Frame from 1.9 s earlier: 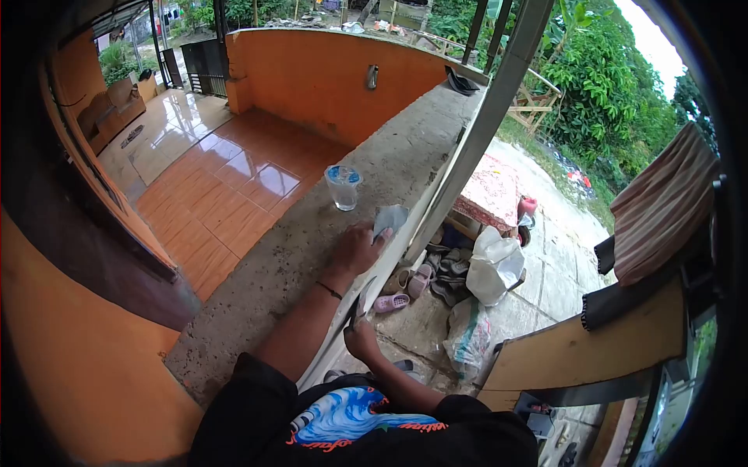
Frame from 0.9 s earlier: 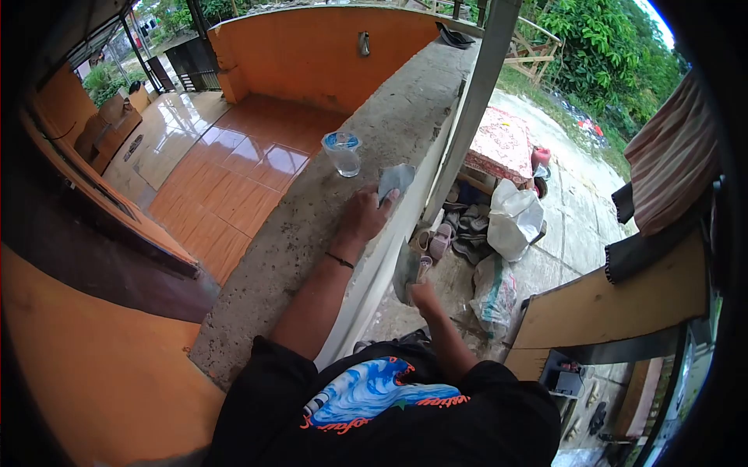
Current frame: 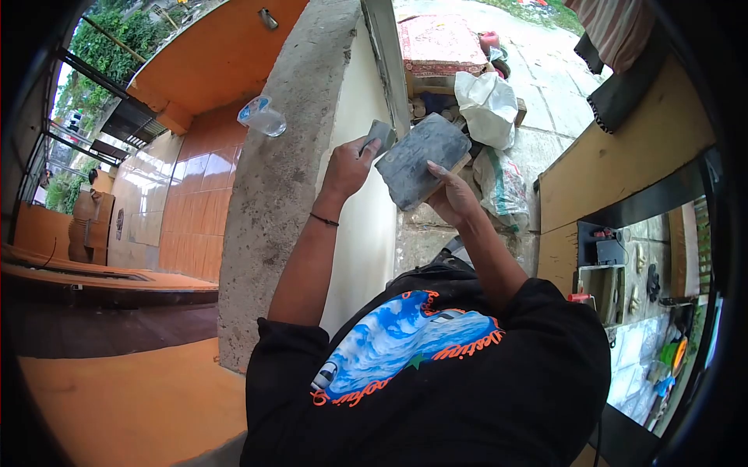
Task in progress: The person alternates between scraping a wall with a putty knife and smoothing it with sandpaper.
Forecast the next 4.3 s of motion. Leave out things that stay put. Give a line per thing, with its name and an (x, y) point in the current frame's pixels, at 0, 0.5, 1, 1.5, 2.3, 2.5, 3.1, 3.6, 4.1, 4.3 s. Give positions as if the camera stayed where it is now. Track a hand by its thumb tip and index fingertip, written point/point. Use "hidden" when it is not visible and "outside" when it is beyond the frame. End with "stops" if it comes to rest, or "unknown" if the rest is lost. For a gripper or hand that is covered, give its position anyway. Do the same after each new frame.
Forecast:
wooden sanding block with gray sandpaper: (422, 161) (414, 169) (409, 168) (402, 173) (403, 166) (407, 168) (404, 166) (407, 167) (406, 170) (435, 162)
left hand: (378, 140)/(373, 145) (393, 155)/(390, 150) (399, 165)/(397, 156) (396, 168)/(392, 168) (401, 164)/(400, 160) (397, 164)/(398, 151) (392, 163)/(386, 136) (400, 165)/(383, 151) (404, 162)/(383, 155) (386, 145)/(366, 147)
right hand: (432, 162)/(418, 158) (421, 172)/(412, 166) (423, 163)/(423, 152) (408, 165)/(418, 148) (450, 145)/(421, 147) (426, 167)/(406, 167) (427, 159)/(405, 157) (434, 145)/(409, 148) (419, 160)/(408, 162) (441, 158)/(433, 158)

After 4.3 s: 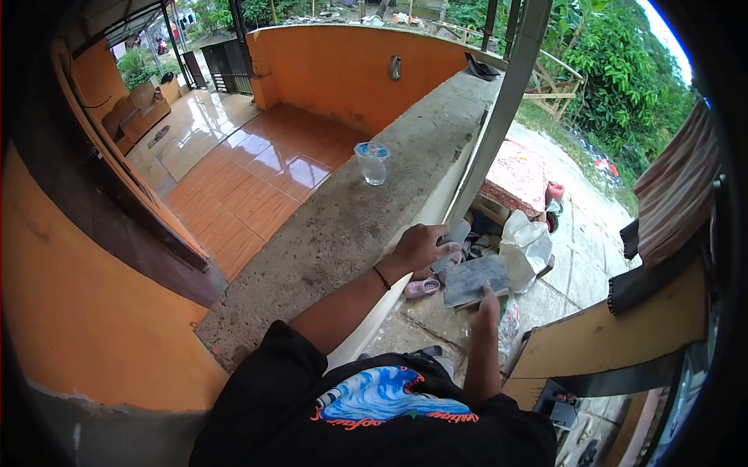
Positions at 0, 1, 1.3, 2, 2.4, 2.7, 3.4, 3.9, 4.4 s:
small folded sandpaper piece: (453, 233) (417, 206) (418, 206) (419, 207) (421, 207) (421, 207) (421, 205) (418, 206) (411, 206)
wooden sanding block with gray sandpaper: (475, 280) hidden hidden (375, 305) (355, 329) (347, 340) (356, 335) (359, 340) hidden
left hand: (460, 252)/(442, 243) (420, 219)/(421, 194) unknown
right hand: (481, 280)/(474, 276) (391, 276)/(378, 271) (385, 278)/(370, 272) (382, 285)/(364, 281) (360, 318)/(349, 319) (352, 328)/(343, 330) (357, 327)/(346, 323) (360, 323)/(350, 320) (371, 358)/(363, 365)

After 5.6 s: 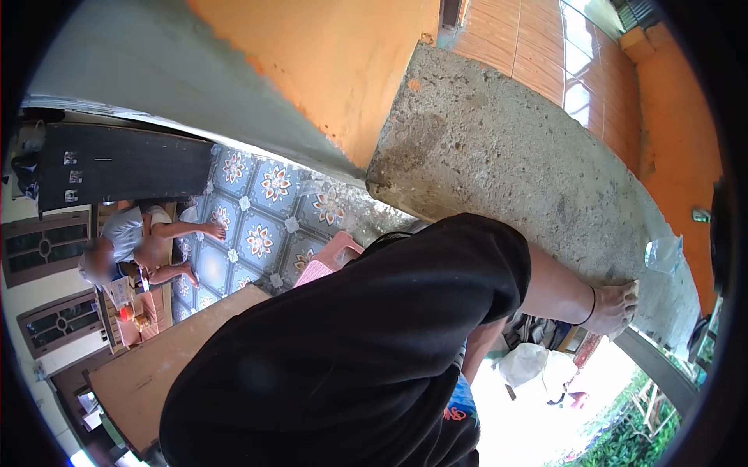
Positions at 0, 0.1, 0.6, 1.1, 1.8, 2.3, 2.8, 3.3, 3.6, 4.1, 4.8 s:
small folded sandpaper piece: (630, 304) (631, 302) (632, 299) (630, 296) (432, 278) (443, 283) (454, 288) (464, 293) (583, 379) (620, 304) (628, 308)
wooden sanding block with gray sandpaper: hidden hidden hidden hidden (469, 352) (361, 260) (369, 256) (536, 332) (544, 315) (556, 287) (571, 293)
left hand: (612, 324)/(628, 317) (611, 324)/(627, 316) (608, 322)/(628, 308) (604, 321)/(626, 305) (425, 284)/(436, 275) (397, 280)/(405, 270) (401, 273)/(409, 264) (458, 304)/(461, 289) (559, 368)/(585, 382) (606, 303)/(624, 307) (609, 313)/(634, 314)
right hand: (507, 310)/(490, 297) (515, 311)/(498, 297) (537, 323)/(519, 311) (559, 324)/(542, 311) (497, 345)/(527, 306) (373, 247)/(371, 200) (387, 250)/(387, 210) (538, 353)/(538, 341) (537, 326)/(543, 317) (568, 298)/(569, 281) (589, 306)/(588, 286)

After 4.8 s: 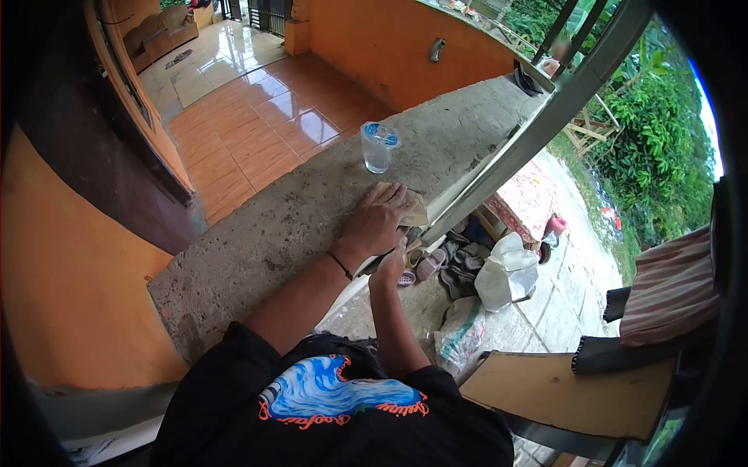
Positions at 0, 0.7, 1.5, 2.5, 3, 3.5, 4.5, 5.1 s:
wooden sanding block with gray sandpaper: (383, 257) (370, 272) (357, 289) (368, 275) (340, 301) (310, 334) (315, 332) (319, 328)
right hand: (402, 241)/(388, 235) (382, 257)/(373, 245) (372, 268)/(362, 258) (376, 263)/(362, 255) (339, 294)/(325, 290) (313, 314)/(305, 311) (313, 313)/(300, 311) (308, 317)/(297, 315)

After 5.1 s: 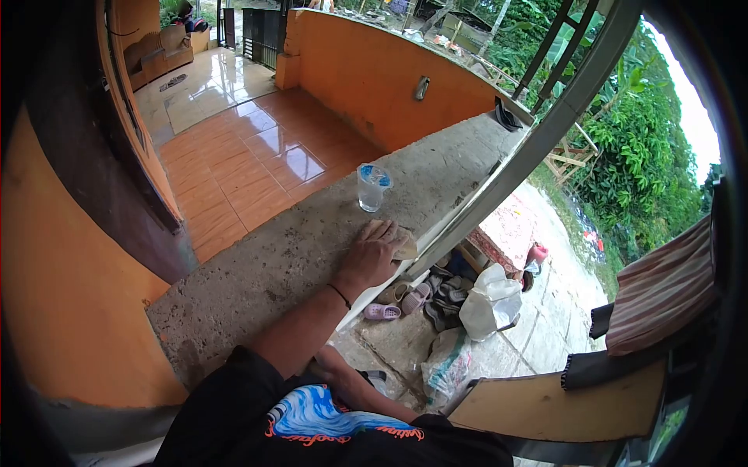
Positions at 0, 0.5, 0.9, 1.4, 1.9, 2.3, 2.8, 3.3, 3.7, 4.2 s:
wooden sanding block with gray sandpaper: (314, 358) (316, 355) (324, 348) (327, 349) (333, 337) (338, 327) (328, 335) stops
right hand: (303, 347)/(292, 345) (315, 338)/(304, 334) (319, 336)/(305, 334) (323, 336)/(314, 333) (321, 327)/(311, 328) (330, 326)/(322, 328) (325, 335)/(316, 337) (322, 337)/(312, 341) (325, 336)/(315, 334) (323, 336)/(312, 332)

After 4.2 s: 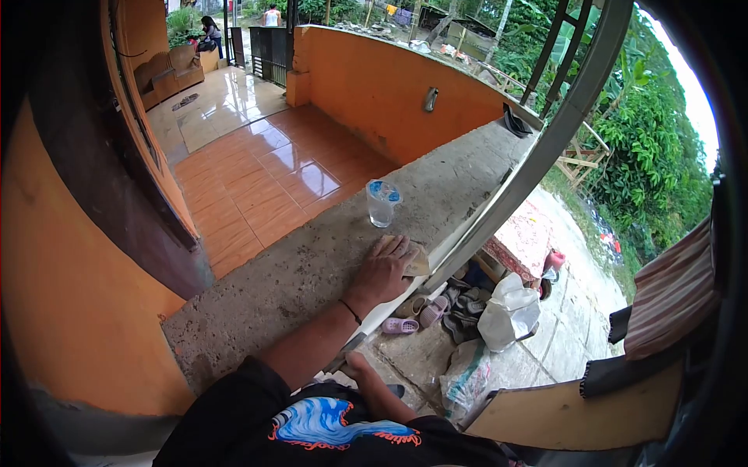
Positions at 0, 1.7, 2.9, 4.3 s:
wooden sanding block with gray sandpaper: (345, 353) (363, 333) (373, 325) (353, 348)
right hand: (338, 351)/(328, 348) (357, 332)/(350, 325) (366, 329)/(360, 326) (343, 344)/(335, 339)

